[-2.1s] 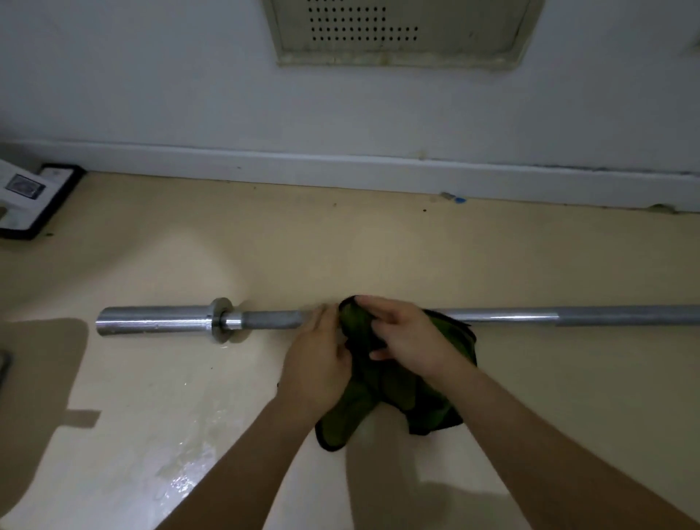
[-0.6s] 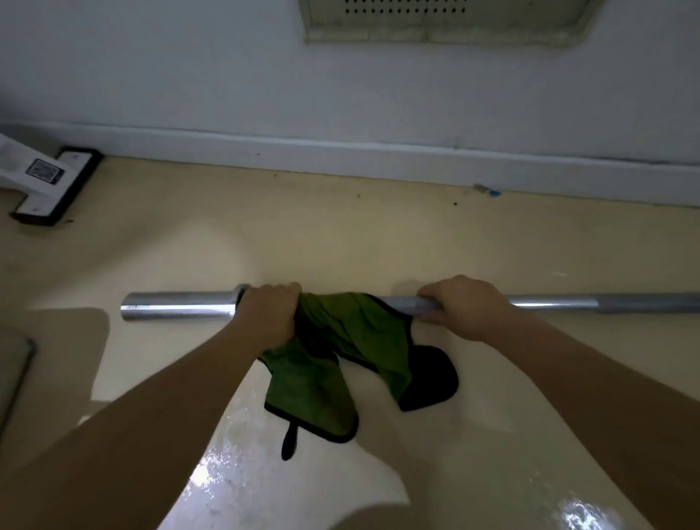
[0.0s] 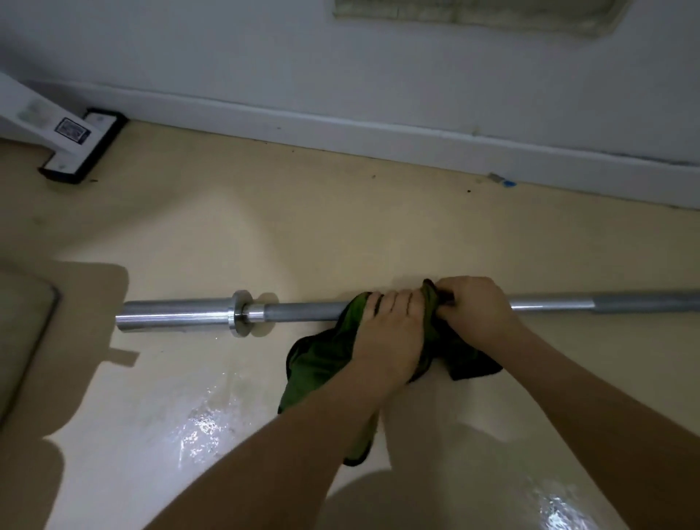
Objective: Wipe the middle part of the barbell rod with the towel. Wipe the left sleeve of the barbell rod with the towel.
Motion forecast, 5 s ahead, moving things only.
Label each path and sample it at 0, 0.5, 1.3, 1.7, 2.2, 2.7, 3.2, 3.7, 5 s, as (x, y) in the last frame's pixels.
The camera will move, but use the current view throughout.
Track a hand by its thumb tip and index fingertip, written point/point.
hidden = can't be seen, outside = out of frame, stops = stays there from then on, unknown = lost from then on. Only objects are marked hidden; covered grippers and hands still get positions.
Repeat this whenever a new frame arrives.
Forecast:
green and black towel: (334, 355) (324, 352) (336, 392) (331, 365) (406, 325) (450, 300) (376, 316) (203, 407) (135, 383)
steel barbell rod: (530, 305) (504, 303) (476, 274) (474, 270) (512, 274) (514, 269) (498, 278) stops
left hand: (414, 342)/(413, 301) (279, 328)/(283, 280) (315, 324)/(336, 304) (287, 308)/(293, 263) (377, 315)/(384, 260) (381, 299)/(386, 244) (366, 259)/(369, 260) (107, 368)/(122, 329) (147, 280)/(139, 257)
right hand: (440, 303)/(435, 302) (438, 317)/(425, 305) (331, 325)/(313, 294) (301, 295)/(292, 260) (431, 297)/(413, 262) (475, 296)/(459, 249) (382, 286)/(378, 242) (253, 346)/(244, 327) (178, 317)/(181, 325)

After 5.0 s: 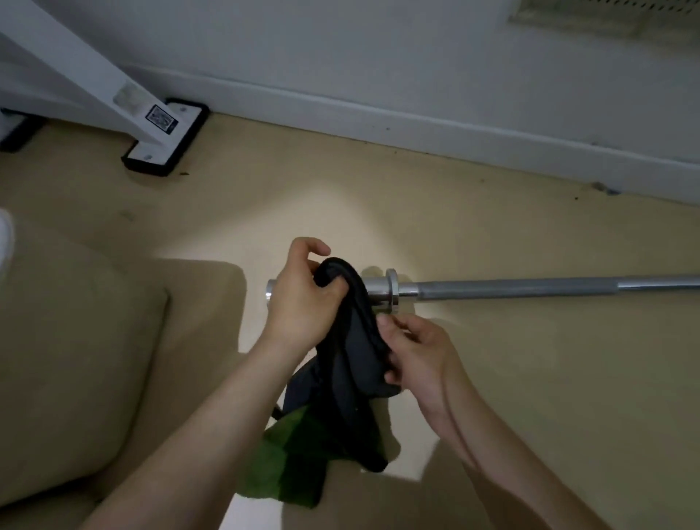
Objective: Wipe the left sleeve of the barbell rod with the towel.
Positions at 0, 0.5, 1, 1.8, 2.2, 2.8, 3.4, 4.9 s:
green and black towel: (339, 388) (359, 394) (342, 401) (319, 378) (320, 374) (325, 379) (333, 388) (330, 390)
steel barbell rod: (569, 286) (554, 292) (541, 288) (526, 276) (512, 267) (536, 277) (477, 270) (488, 283)
left hand: (338, 277)/(331, 253) (386, 300)/(379, 268) (369, 303)/(366, 266) (308, 306)/(315, 258) (311, 286)/(311, 255) (354, 300)/(346, 256) (321, 304)/(309, 300) (285, 296)/(281, 277)
right hand: (377, 317)/(371, 325) (394, 298)/(390, 260) (390, 286)/(386, 268) (373, 295)/(387, 263) (382, 292)/(378, 235) (393, 316)/(386, 271) (321, 323)/(316, 286) (342, 300)/(338, 290)

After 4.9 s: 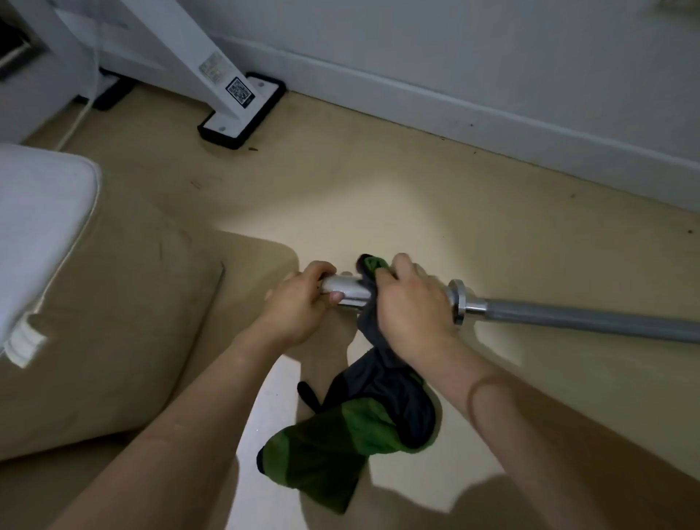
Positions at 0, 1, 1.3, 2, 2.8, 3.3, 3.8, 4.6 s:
green and black towel: (372, 399) (392, 370) (377, 361) (365, 337) (408, 311) (377, 295) (383, 305) (431, 354)
steel barbell rod: (580, 318) (561, 294) (570, 301) (600, 279) (640, 270) (594, 261) (622, 283) (621, 335)
left hand: (338, 290)/(335, 269) (393, 275)/(393, 232) (361, 269)/(370, 249) (364, 248)/(378, 212) (419, 232)/(428, 202) (366, 217)/(376, 203) (405, 239)/(409, 204) (438, 292)/(458, 280)
right hand: (398, 305)/(396, 293) (404, 258)/(400, 246) (440, 301)/(438, 253) (461, 229)/(461, 232) (448, 217)/(459, 210) (462, 193)/(462, 197) (472, 242)/(473, 204) (466, 269)/(463, 272)

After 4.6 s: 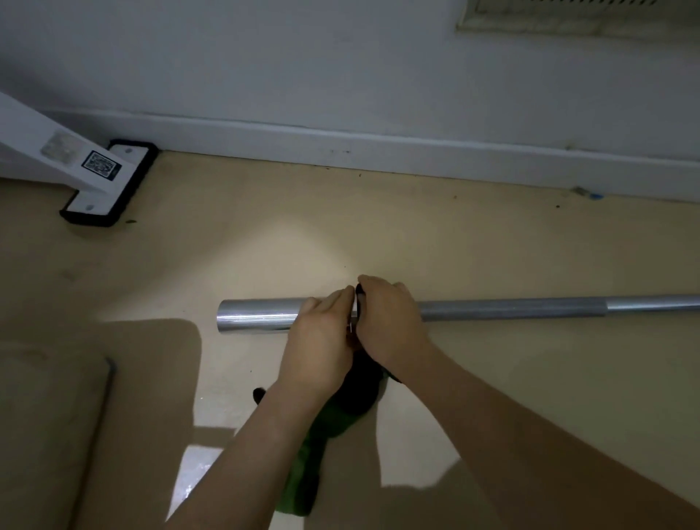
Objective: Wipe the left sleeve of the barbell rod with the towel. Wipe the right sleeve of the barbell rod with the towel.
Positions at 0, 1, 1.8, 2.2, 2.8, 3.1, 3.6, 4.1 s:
green and black towel: (345, 399) (342, 400) (572, 459) outside outside outside outside outside
steel barbell rod: (536, 308) (536, 304) (450, 312) (450, 312) (450, 312) (450, 312) outside outside
left hand: (341, 330)/(357, 313) (339, 325)/(350, 311) (507, 332)/(502, 299) unknown
right hand: (361, 300)/(358, 304) (385, 332)/(370, 308) (615, 312)/(594, 334) outside outside outside outside outside

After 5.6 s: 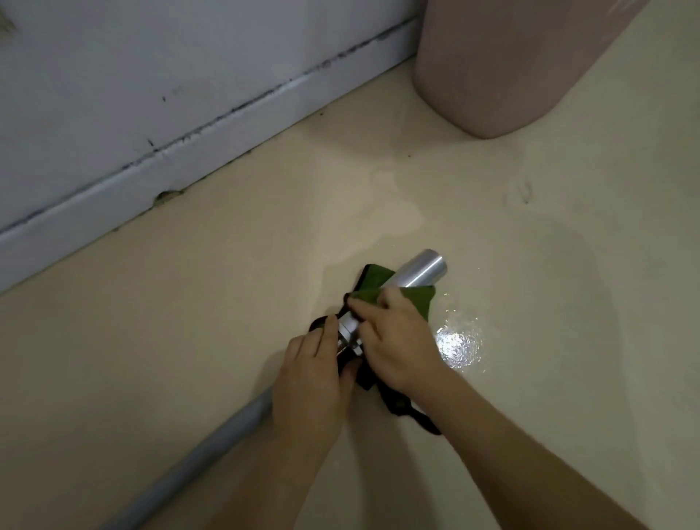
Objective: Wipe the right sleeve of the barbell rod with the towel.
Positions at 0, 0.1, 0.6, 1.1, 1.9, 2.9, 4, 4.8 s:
green and black towel: (399, 311) (388, 364) (381, 331) (344, 336) (341, 325) (345, 307) (339, 307) (357, 272)
steel barbell rod: (230, 432) (229, 434) (191, 405) (158, 387) (162, 382) (112, 351) (148, 340) (127, 311)
left hand: (353, 366)/(333, 319) (358, 371)/(334, 323) (312, 287)/(306, 272) (325, 296)/(305, 270) (317, 283)/(300, 276) (287, 256)/(272, 235) (263, 279)/(268, 232) (243, 267)/(249, 241)
right hand: (364, 309)/(348, 287) (373, 307)/(351, 285) (404, 259)/(394, 223) (327, 289)/(311, 246) (342, 286)/(341, 246) (330, 254)/(319, 199) (322, 252)/(304, 215) (304, 247)/(301, 191)

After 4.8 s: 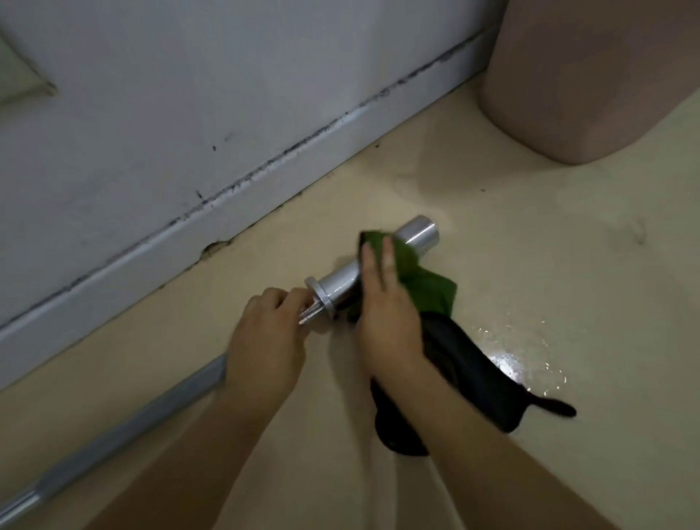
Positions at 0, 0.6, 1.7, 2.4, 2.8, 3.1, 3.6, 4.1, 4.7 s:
green and black towel: (437, 344) (412, 308) (428, 338) (437, 347) (428, 346) (417, 355) (400, 370) (429, 355) (404, 478)
steel barbell rod: (170, 402) (139, 363) (157, 445) (136, 489) (126, 505) (140, 488) (143, 455) (144, 434) outside
left hand: (299, 336)/(306, 305) (264, 289)/(273, 261) (282, 388)/(304, 324) (294, 412)/(318, 337) (295, 421)/(317, 347) (308, 426)/(320, 352) (308, 390)/(316, 313) (304, 382)/(303, 303) (395, 431)/(361, 398)
right hand: (368, 309)/(366, 245) (351, 275)/(353, 203) (488, 268)/(470, 246) (371, 348)/(334, 301) (464, 306)/(462, 282) (465, 270)/(457, 231) (409, 298)/(387, 255) (373, 351)/(349, 299) (391, 382)/(351, 342)

